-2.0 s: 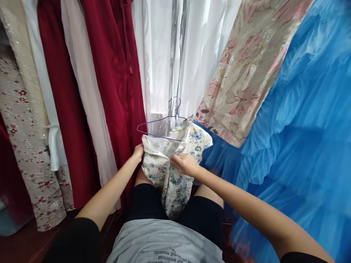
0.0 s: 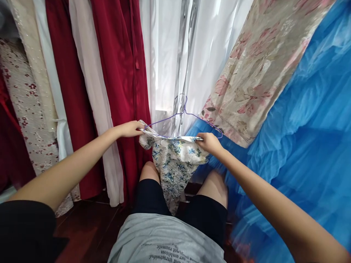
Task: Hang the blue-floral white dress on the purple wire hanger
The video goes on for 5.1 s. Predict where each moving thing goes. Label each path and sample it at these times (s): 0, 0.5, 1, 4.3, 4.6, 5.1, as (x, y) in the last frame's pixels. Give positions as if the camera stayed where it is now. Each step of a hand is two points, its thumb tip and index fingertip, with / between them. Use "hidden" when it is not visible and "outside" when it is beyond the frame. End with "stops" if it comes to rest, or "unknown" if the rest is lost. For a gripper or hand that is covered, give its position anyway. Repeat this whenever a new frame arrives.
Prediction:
blue-floral white dress: (173, 164) (167, 160) (171, 164) (172, 161) (175, 167) (175, 164)
left hand: (145, 133)/(144, 133) (135, 126)/(137, 124) (165, 118)/(168, 114) (161, 168)/(173, 166) (169, 179)/(167, 174) (169, 185)/(163, 176)
right hand: (197, 141)/(196, 141) (190, 142)/(190, 144) (188, 146)/(189, 145) (175, 167)/(178, 162) (180, 174)/(183, 174) (181, 182)/(181, 179)

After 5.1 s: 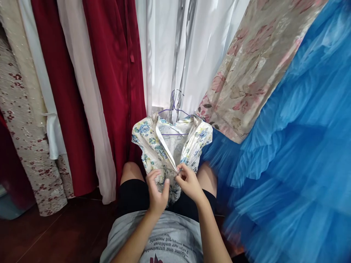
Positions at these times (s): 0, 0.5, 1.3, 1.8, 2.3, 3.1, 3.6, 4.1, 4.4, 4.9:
blue-floral white dress: (171, 159) (174, 159) (172, 151) (174, 154) (164, 154) (177, 176) (185, 162) (171, 157) (167, 153) (169, 155)
left hand: (165, 179)/(159, 171) (177, 182)/(180, 178) (169, 175)/(170, 174) (177, 113)/(176, 118) (129, 117)/(127, 122) (182, 159)/(182, 160) (175, 143)/(172, 149) (138, 138)/(137, 141) (135, 122)/(137, 121) (148, 107)/(145, 109)
right hand: (177, 176)/(177, 174) (182, 171)/(183, 168) (181, 112)/(181, 110) (179, 121)/(178, 117) (168, 143)/(168, 140) (194, 154)/(198, 157) (200, 115)/(203, 117) (188, 123)/(189, 126) (188, 123)/(186, 125) (201, 126)/(194, 131)

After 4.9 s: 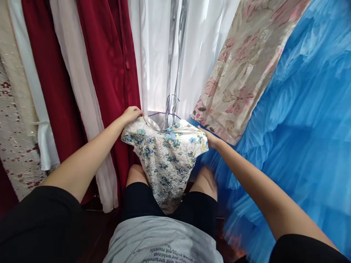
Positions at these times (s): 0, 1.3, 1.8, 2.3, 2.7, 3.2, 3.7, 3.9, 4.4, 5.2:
blue-floral white dress: (167, 159) (166, 153) (175, 164) (169, 162) (173, 158) (173, 156) (173, 155) (173, 155) (176, 157) (174, 158)
purple wire hanger: (166, 121) hidden (178, 123) stops
right hand: (198, 130)/(191, 135) (200, 134)/(203, 126) (195, 142)/(198, 124) (169, 171)/(174, 172) (172, 163)/(178, 164) (175, 131)/(183, 129) (177, 126)/(182, 123) (177, 120)/(182, 117) (179, 130)/(180, 126) (179, 136)/(179, 137)

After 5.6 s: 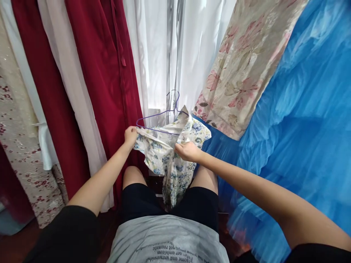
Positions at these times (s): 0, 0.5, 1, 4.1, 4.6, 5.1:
blue-floral white dress: (174, 157) (183, 159) (196, 180) hidden (165, 150) (162, 157)
purple wire hanger: (173, 121) (173, 121) (173, 121) hidden hidden (163, 118)
left hand: (137, 128)/(139, 128) (185, 143)/(189, 142) unknown
right hand: (176, 150)/(178, 150) (177, 150)/(176, 151) (189, 162)/(186, 173) (196, 172)/(172, 153) (178, 157)/(174, 159) (172, 165)/(173, 163)

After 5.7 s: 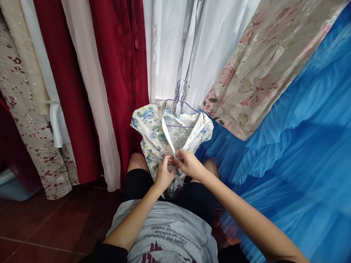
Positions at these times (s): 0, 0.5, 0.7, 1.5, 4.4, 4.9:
purple wire hanger: (177, 113) (177, 113) (177, 113) (177, 113) (177, 113) (185, 106)
left hand: (176, 165)/(174, 160) (170, 169)/(170, 169) (171, 141)/(172, 137) (134, 105)/(135, 110) (156, 99)/(155, 105) unknown
right hand: (178, 163)/(176, 159) (180, 108)/(188, 106) (180, 109)/(188, 107) (177, 138)/(176, 135) (208, 115)/(201, 117) (177, 116)/(175, 113)

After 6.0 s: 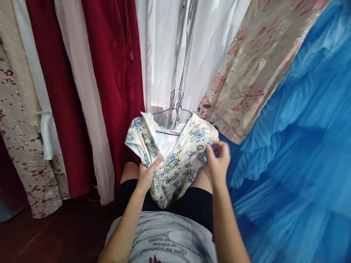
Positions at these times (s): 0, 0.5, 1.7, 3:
blue-floral white dress: (172, 159) (170, 156) (174, 154) (172, 188)
left hand: (160, 159)/(157, 153) (154, 163)/(145, 157) (170, 152)/(173, 148) (171, 144)/(172, 145)
right hand: (204, 145)/(206, 144) (174, 166)/(176, 175) (184, 123)/(182, 127) (173, 153)/(171, 163)

